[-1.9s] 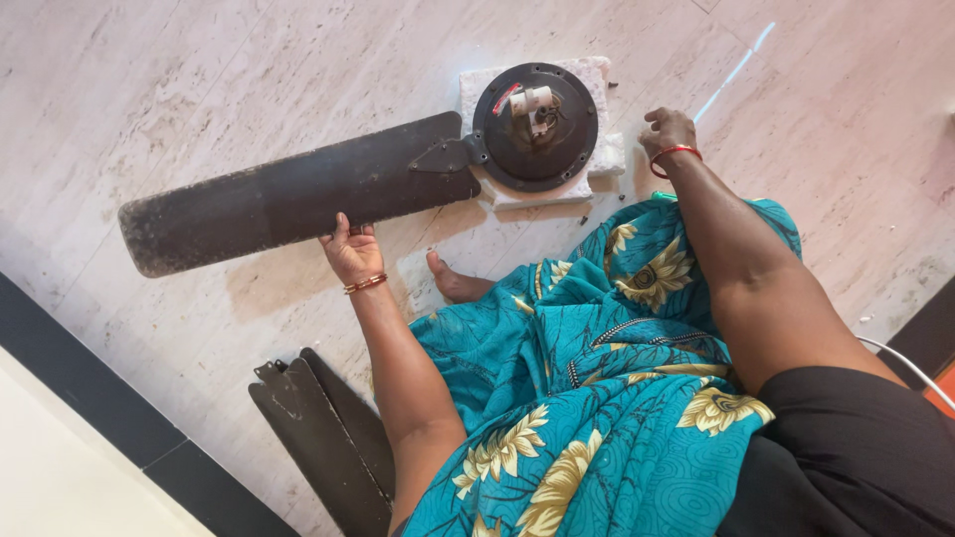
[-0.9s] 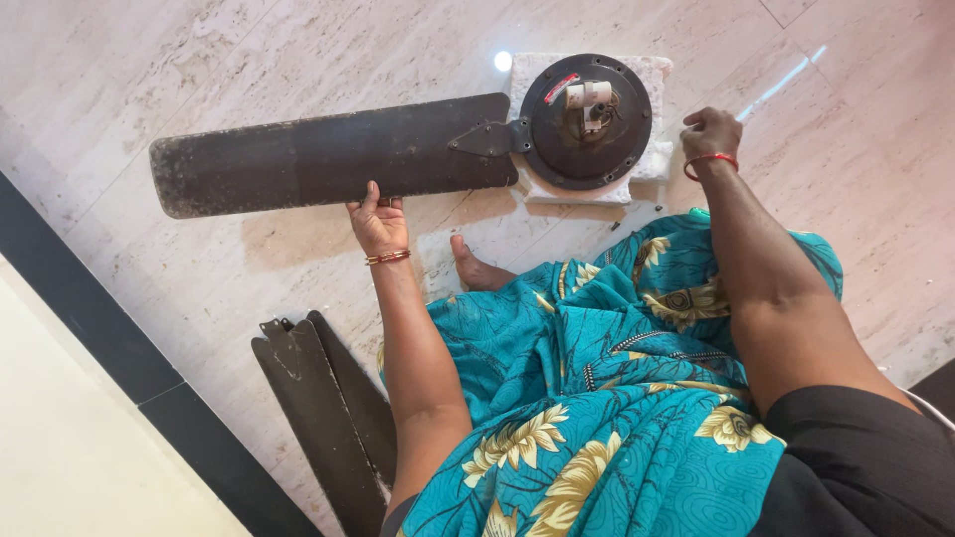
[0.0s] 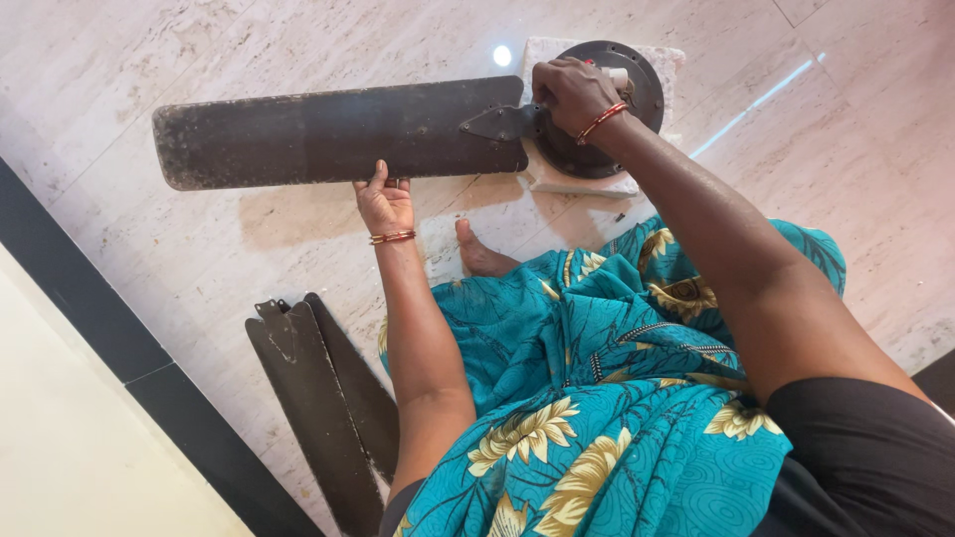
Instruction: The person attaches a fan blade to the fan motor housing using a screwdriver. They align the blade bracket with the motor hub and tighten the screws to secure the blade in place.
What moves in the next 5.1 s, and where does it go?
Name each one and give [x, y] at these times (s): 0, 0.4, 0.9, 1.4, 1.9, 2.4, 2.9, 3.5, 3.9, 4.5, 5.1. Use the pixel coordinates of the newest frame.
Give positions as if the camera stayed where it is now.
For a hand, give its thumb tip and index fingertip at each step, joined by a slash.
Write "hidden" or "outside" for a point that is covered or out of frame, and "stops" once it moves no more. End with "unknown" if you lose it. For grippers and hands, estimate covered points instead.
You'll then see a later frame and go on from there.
dark brown fan blade: [342, 134] [345, 134] [343, 135] [355, 142] [354, 153] [361, 148] stops
left hand: [383, 164]/[364, 160] [385, 165]/[366, 162] [385, 165]/[367, 167] [387, 171]/[377, 172] [380, 176]/[372, 184] [386, 174]/[378, 179] stops
right hand: [549, 95]/[545, 94] [543, 98]/[541, 96] [569, 64]/[574, 56] [566, 78]/[568, 73] [573, 79]/[573, 76] [562, 91]/[559, 88] [559, 95]/[553, 95] [559, 94]/[552, 95] [557, 94]/[551, 95] [549, 95]/[546, 100] [547, 92]/[544, 99]

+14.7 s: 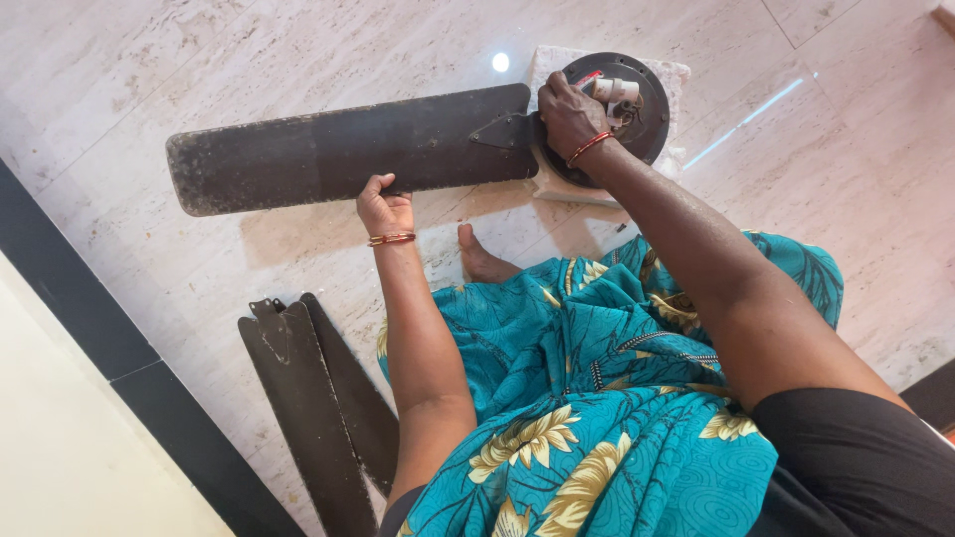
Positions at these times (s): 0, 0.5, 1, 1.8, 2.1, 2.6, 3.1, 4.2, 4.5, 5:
right hand: [546, 116]/[546, 104] [537, 135]/[538, 106] [589, 231]/[601, 225] [609, 224]/[612, 223] [605, 233]/[606, 221] [582, 204]/[577, 200] [539, 230]/[530, 212] [558, 142]/[549, 140] [552, 150]/[548, 148] [540, 145]/[542, 134]

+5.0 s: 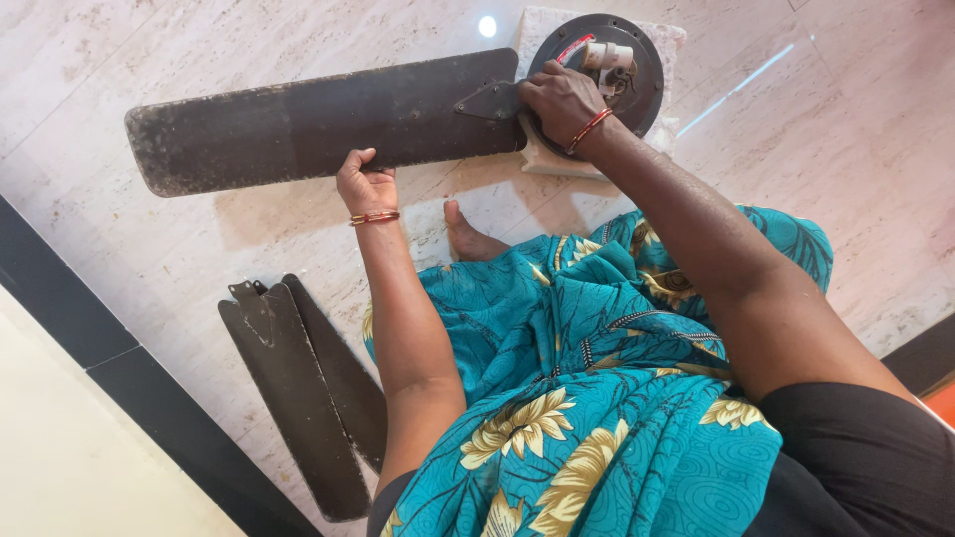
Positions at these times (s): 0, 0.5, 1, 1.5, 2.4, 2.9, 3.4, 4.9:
right hand: [528, 113]/[530, 101] [531, 113]/[534, 105] [532, 114]/[531, 107] [532, 112]/[536, 108] [536, 119]/[542, 98] [542, 110]/[540, 102] [552, 109]/[549, 106] [536, 117]/[533, 109]

